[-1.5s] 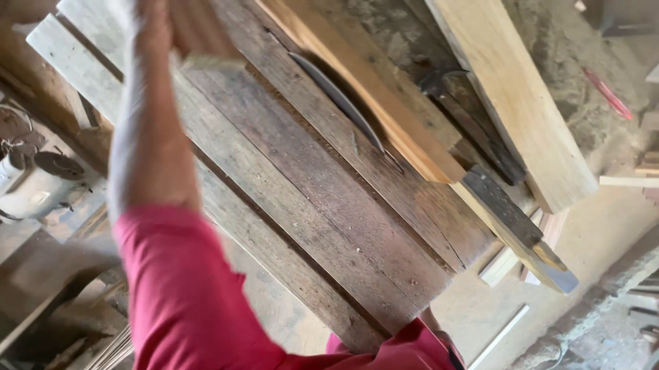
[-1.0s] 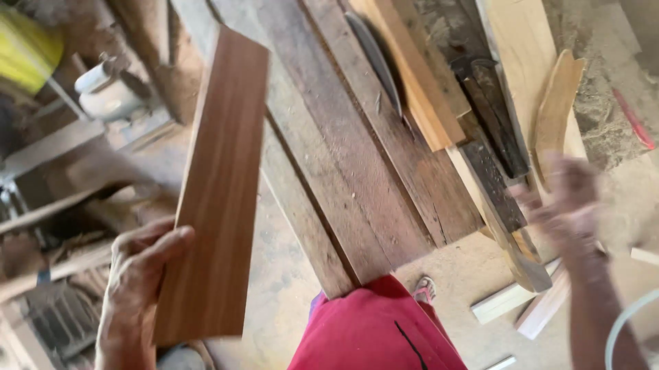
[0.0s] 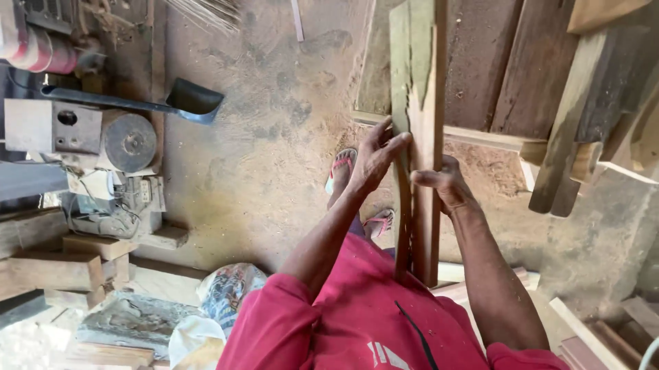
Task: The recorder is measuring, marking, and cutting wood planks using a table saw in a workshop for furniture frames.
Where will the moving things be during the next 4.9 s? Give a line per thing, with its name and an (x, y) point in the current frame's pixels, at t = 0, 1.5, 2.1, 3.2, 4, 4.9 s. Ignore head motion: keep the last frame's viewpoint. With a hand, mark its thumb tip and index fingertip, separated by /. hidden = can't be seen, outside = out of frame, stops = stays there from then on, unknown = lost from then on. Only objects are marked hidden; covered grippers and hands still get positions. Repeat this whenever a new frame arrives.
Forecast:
reddish-brown wooden plank: (424, 139) (424, 164) (432, 141) (439, 122) (433, 126) (567, 118)
long thin greenish wood strip: (399, 144) (403, 162) (407, 144) (411, 121) (413, 115) (549, 104)
small greenish wood wedge: (422, 51) hidden hidden (340, 135) (331, 139) (331, 139)
left hand: (412, 141)/(391, 116) (393, 97)/(356, 46) (393, 131)/(362, 104) (415, 142)/(384, 129) (411, 135)/(414, 140) (575, 169)/(550, 121)
right hand: (410, 179)/(410, 164) (429, 204)/(423, 191) (442, 184)/(440, 181) (441, 136)/(432, 138) (438, 252)/(451, 239) (511, 251)/(539, 231)

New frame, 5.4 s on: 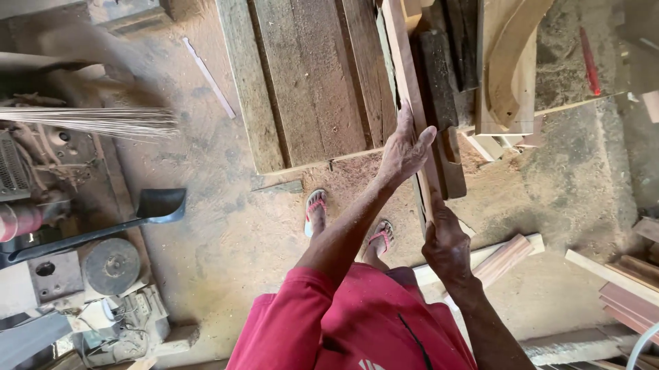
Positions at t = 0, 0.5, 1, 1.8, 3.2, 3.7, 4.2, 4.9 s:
reddish-brown wooden plank: (414, 103) (409, 89) (408, 82) (403, 66) (397, 52) (399, 45) (398, 53) (399, 52)
curved wooden push stick: (510, 57) (510, 57) (510, 57) (510, 57) (510, 57) (510, 57) (510, 57) (538, 72)
long thin greenish wood strip: (395, 92) (391, 80) (391, 72) (383, 58) (381, 55) (383, 48) (382, 57) (383, 55)
left hand: (433, 128)/(399, 99) (430, 118)/(401, 87) (426, 110)/(397, 82) (421, 97)/(395, 69) (407, 169)/(414, 123) (427, 184)/(421, 123) (425, 180)/(423, 116) (424, 170)/(421, 100)
right hand: (434, 222)/(437, 193) (430, 216)/(434, 184) (427, 206)/(431, 175) (424, 196)/(428, 163) (416, 171)/(428, 139) (413, 159)/(426, 124) (486, 121)/(507, 110) (520, 126)/(535, 103)

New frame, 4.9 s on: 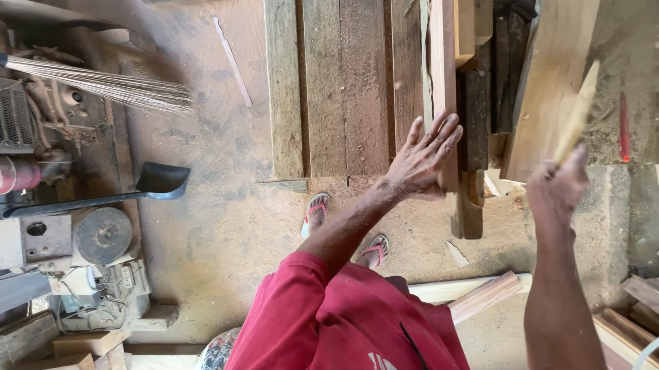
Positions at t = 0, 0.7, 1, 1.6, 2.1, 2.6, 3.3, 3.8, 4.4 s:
reddish-brown wooden plank: (444, 72) (441, 88) (443, 81) (439, 47) (443, 49) (442, 55) (433, 51) (432, 38) (432, 19)
curved wooden push stick: (577, 115) (490, 260) (477, 245) (457, 216) (461, 199) (460, 183) (453, 155) (454, 121) (450, 91)
long thin greenish wood strip: (426, 72) (426, 83) (427, 79) (421, 47) (427, 56) (425, 59) (416, 56) (415, 43) (412, 26)
left hand: (445, 194)/(457, 124) (447, 186)/(455, 114) (443, 179)/(456, 107) (437, 148)/(452, 89) (309, 136)/(278, 109) (302, 138)/(274, 115) stops
right hand: (550, 167)/(570, 146) (494, 328)/(521, 302) (478, 311)/(503, 287) (461, 285)/(482, 259) (463, 272)/(494, 246) (469, 252)/(493, 226) (462, 213)/(494, 183) (466, 175)/(498, 145) (463, 139)/(496, 103)

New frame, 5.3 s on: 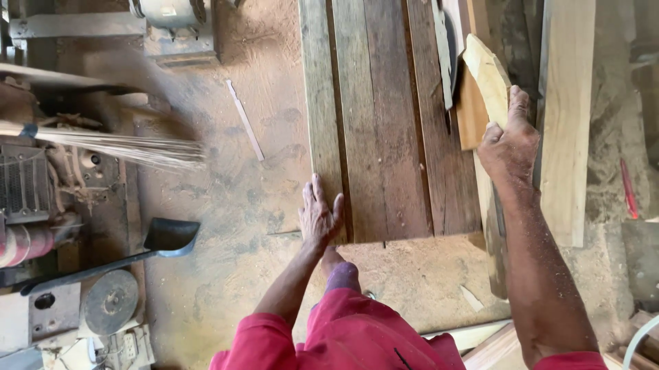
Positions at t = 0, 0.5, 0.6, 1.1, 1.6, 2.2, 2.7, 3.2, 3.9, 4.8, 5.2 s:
reddish-brown wooden plank: (454, 23) outside outside outside outside outside hidden hidden outside outside outside
curved wooden push stick: (490, 80) outside outside outside outside outside outside outside (532, 136) (627, 218) (627, 218)
long thin greenish wood strip: (443, 53) (434, 14) (434, 10) (434, 10) (432, 24) hidden hidden hidden hidden hidden hidden
left hand: (340, 196)/(312, 176) (334, 199)/(308, 178) (331, 195)/(309, 174) (363, 14)/(358, 27) outside outside unknown
right hand: (501, 116)/(524, 83) (490, 7)/outside outside outside outside outside outside outside (517, 196)/(539, 173) outside outside

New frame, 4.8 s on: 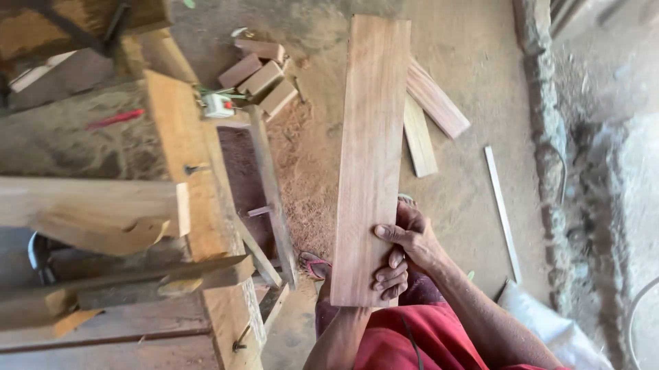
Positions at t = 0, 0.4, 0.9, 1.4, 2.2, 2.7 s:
reddish-brown wooden plank: (372, 162) (413, 192) (418, 189) (500, 174) stops
left hand: (366, 245)/(389, 267) (407, 274)/(413, 287) (385, 283)/(377, 271) (411, 261)/(392, 250) (413, 286)/(403, 285) (379, 334)/(383, 338)
right hand: (379, 226)/(375, 208) (415, 232)/(413, 221) (424, 209)/(423, 211) (450, 222)/(457, 222) (218, 140)/(192, 127) (199, 126)/(150, 90)

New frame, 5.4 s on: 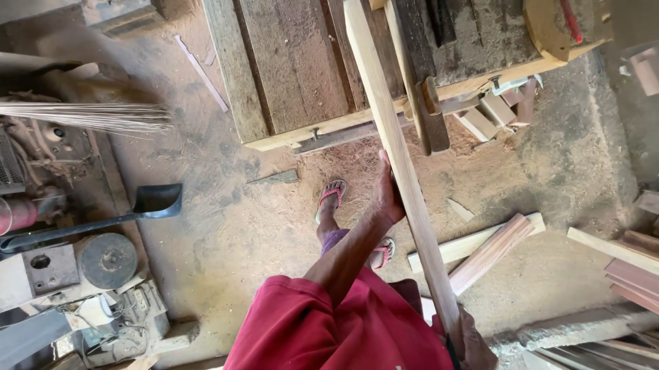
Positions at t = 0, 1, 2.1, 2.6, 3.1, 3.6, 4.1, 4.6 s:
long pale wooden plank: (404, 175) (438, 192) (396, 180) (402, 179) (485, 205) (406, 157) (398, 148) (392, 144)
left hand: (377, 153)/(413, 167) (439, 204)/(450, 189) (397, 189)/(397, 177) (394, 176)/(412, 171) (508, 216)/(514, 199) (407, 168)/(424, 159) (404, 124)/(375, 99) (388, 104)/(365, 92)
right hand: (473, 317)/(453, 307) outside (461, 321)/(441, 321) (455, 317)/(464, 308) unknown

